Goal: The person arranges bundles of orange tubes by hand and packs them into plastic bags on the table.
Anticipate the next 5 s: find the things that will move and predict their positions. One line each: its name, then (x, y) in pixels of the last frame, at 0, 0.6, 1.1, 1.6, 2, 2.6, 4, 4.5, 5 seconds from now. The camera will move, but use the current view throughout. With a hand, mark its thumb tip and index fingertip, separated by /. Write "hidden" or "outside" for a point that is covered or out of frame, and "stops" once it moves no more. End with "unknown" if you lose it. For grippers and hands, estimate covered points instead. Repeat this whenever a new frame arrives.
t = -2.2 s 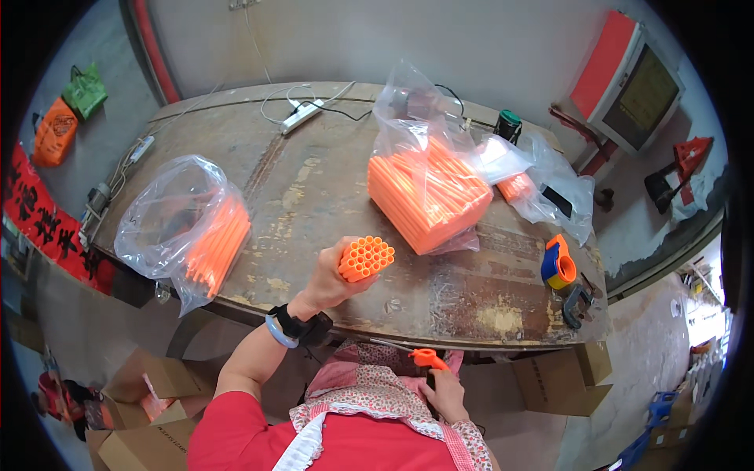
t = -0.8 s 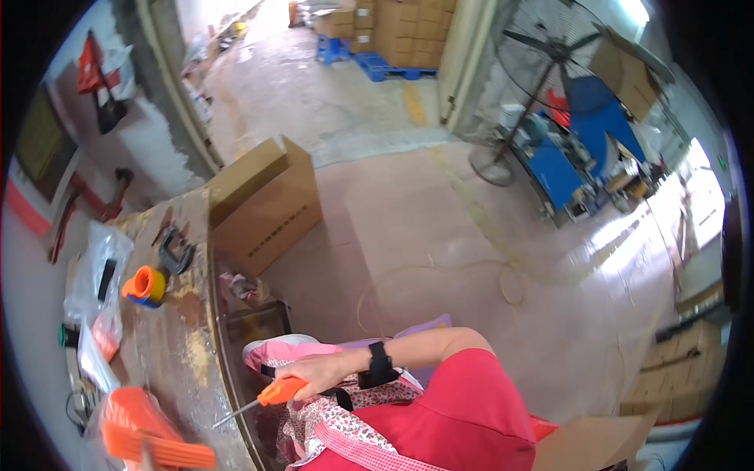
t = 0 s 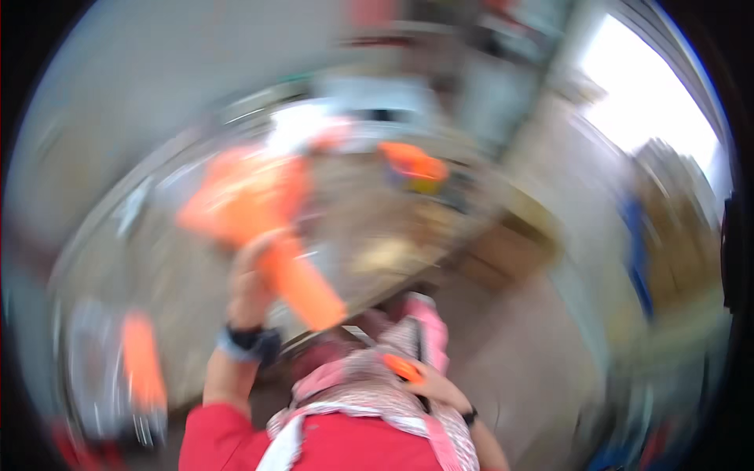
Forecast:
bundle of orange tubes: (297, 280) (38, 356) (109, 361) (122, 356) hidden hidden hidden hidden hidden
bundle of orange tubes: hidden hidden hidden hidden hidden hidden (237, 180) (227, 157) (261, 295)
orange air blow gun: (401, 369) hidden hidden hidden (393, 357) (388, 360) (384, 358) (400, 358) (441, 371)
left hand: (257, 270)/(275, 238) (36, 337)/(31, 336) (120, 367)/(110, 353) (127, 371)/(122, 369) (100, 297)/(99, 301) (211, 204)/(199, 200) (246, 199)/(246, 183) (232, 172)/(230, 131) (285, 303)/(291, 280)

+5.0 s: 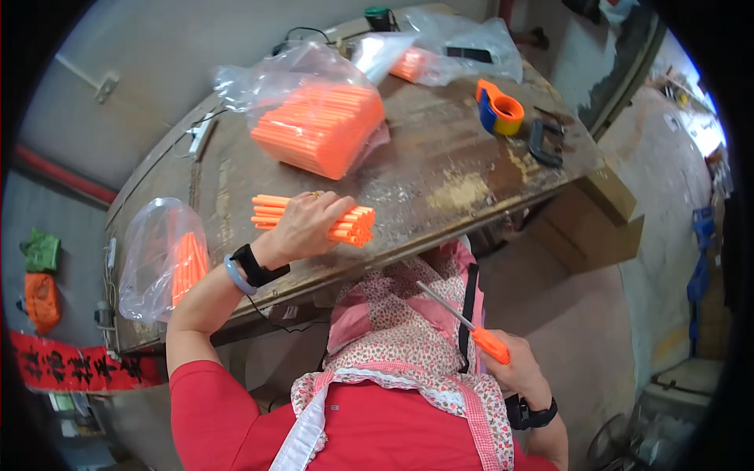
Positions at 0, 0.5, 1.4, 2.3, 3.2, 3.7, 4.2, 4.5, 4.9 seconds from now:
bundle of orange tubes: (313, 219) (339, 215) (300, 196) (288, 203) (306, 224) (306, 223) (308, 224) (314, 221) (319, 264)
orange air blow gun: (489, 344) (488, 335) (482, 320) (453, 311) (403, 279) stops
left hand: (339, 231)/(349, 207) (361, 231)/(377, 209) (264, 166)/(271, 155) (244, 181)/(257, 173) (328, 227)/(293, 207) (324, 229)/(290, 208) (329, 231)/(293, 213) (331, 229)/(301, 211) (345, 276)/(346, 256)
right hand: (484, 352)/(483, 332) (486, 349)/(483, 324) (473, 334)/(470, 311) (449, 323)/(444, 303) (304, 259)/(302, 195) (304, 257)/(305, 196) (304, 259)/(303, 197) (309, 258)/(311, 198) (341, 247)/(303, 240)

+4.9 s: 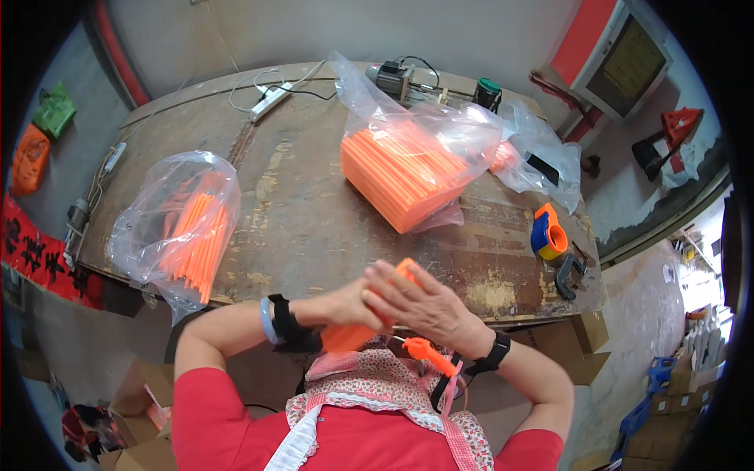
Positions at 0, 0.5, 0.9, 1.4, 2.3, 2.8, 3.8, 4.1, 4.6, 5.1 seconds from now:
bundle of orange tubes: (370, 309) (369, 266) (372, 249) (389, 266) (392, 262) (393, 261) (383, 257) (382, 250) (379, 256) (386, 256)
single orange tube: hidden hidden hidden hidden hidden (429, 272) (419, 326) (414, 336) hidden hidden
single orange tube: hidden hidden hidden hidden hidden hidden (435, 269) (470, 332) (459, 311) (435, 254)
left hand: (386, 328)/(393, 310) (366, 243)/(389, 284) (389, 280)/(396, 242) (403, 290)/(401, 262) (404, 286)/(402, 255) (403, 287)/(404, 258) (395, 281)/(399, 260) (393, 274)/(397, 253) (392, 280)/(396, 262) (394, 281)/(400, 259)
right hand: (400, 304)/(371, 284) (385, 304)/(388, 267) (370, 288)/(377, 256) (374, 291)/(373, 271) (373, 292)/(374, 267) (415, 277)/(413, 247) (420, 247)/(411, 253) (415, 366)/(402, 359) (458, 294)/(463, 283) (409, 261)/(412, 245)

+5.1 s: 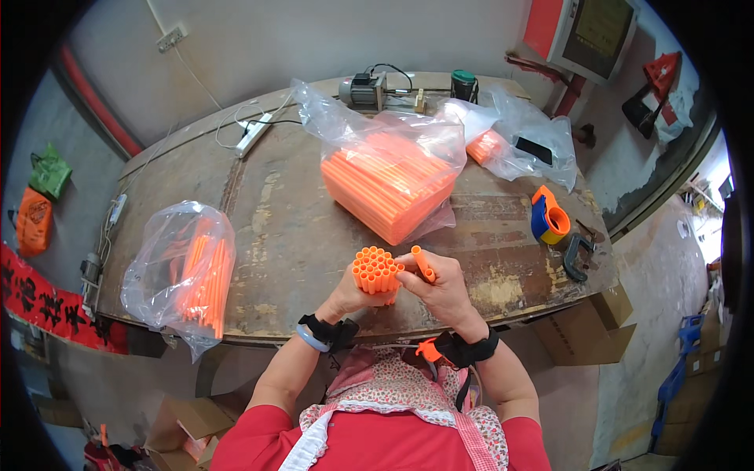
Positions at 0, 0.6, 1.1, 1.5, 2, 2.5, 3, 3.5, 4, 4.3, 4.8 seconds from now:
bundle of orange tubes: (377, 273) (377, 268) (376, 265) (371, 272) (385, 275) (396, 275) (399, 266) (390, 272) (346, 265) (347, 273) (355, 272)
orange air blow gun: (431, 351) (431, 351) (431, 351) (431, 351) (431, 351) (431, 351) (431, 351) (434, 350) (437, 350) (448, 363) (469, 381)
single orange tube: (423, 265) (425, 279) (426, 283) (420, 274) (423, 280) hidden hidden hidden hidden hidden hidden
left hand: (392, 296)/(394, 273) (394, 290)/(393, 269) (397, 289)/(392, 263) (391, 289)/(387, 271) (403, 293)/(394, 267) (406, 301)/(401, 269) (408, 296)/(404, 258) (404, 296)/(398, 262) (353, 273)/(354, 250) (353, 279)/(363, 260) (359, 276)/(372, 265)
right hand: (397, 276)/(399, 259) (405, 268)/(400, 271) (394, 278)/(396, 265) (398, 268)/(393, 261) (403, 271)/(399, 260) (408, 281)/(384, 248) (402, 280)/(401, 232) (388, 297)/(401, 237) (438, 363)/(453, 349) (445, 379)/(446, 362) (460, 393)/(458, 373)

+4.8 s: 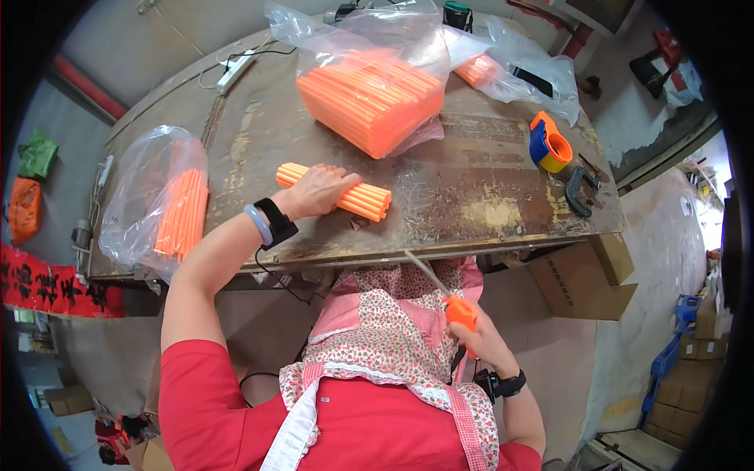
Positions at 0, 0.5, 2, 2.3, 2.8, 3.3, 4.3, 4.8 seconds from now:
bundle of orange tubes: (335, 191) (334, 188) (163, 210) (168, 200) hidden hidden hidden hidden
orange air blow gun: (461, 314) (470, 308) (422, 316) (422, 320) (418, 316) stops
left hand: (339, 195)/(353, 182) (337, 192)/(353, 183) (162, 234)/(158, 207) (179, 199)/(157, 183) (261, 71)/(269, 57) (329, 98)/(336, 98) (341, 96)/(373, 84) (381, 102)/(412, 73)
right hand: (451, 327)/(448, 304) (459, 318)/(461, 298) (422, 334)/(418, 304) (424, 344)/(417, 318) (419, 339)/(410, 317) stops

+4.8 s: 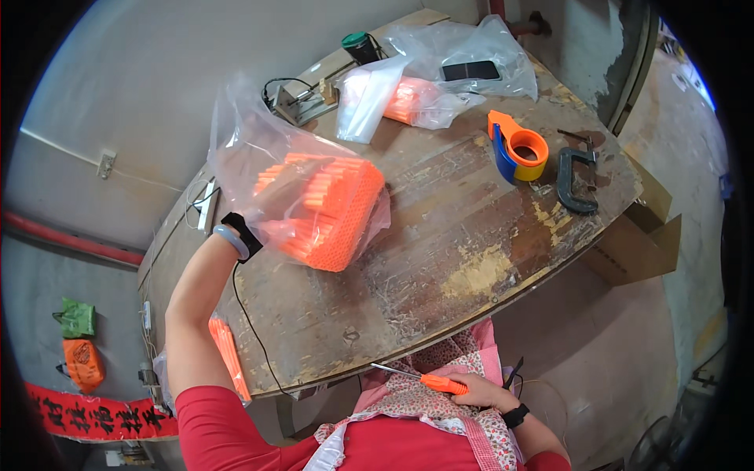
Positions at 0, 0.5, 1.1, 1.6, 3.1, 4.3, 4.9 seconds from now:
bundle of orange tubes: (295, 180) (276, 184) (220, 301) (278, 324) (286, 325) (299, 337) (303, 336)
orange air blow gun: (443, 384) (441, 386) (460, 443) outside (423, 459) (273, 445) (273, 445)
left hand: (318, 214)/(329, 168) (292, 193)/(289, 161) (242, 296)/(243, 283) (300, 322)/(294, 303) (308, 321)/(295, 309) (329, 345)/(309, 319) (331, 342)/(306, 321)
right hand: (451, 400)/(440, 384) (451, 399)/(441, 380) (474, 418)/(470, 394) (463, 440)/(458, 420) (457, 423)/(450, 400) (302, 350)/(291, 322) (307, 349)/(298, 324)

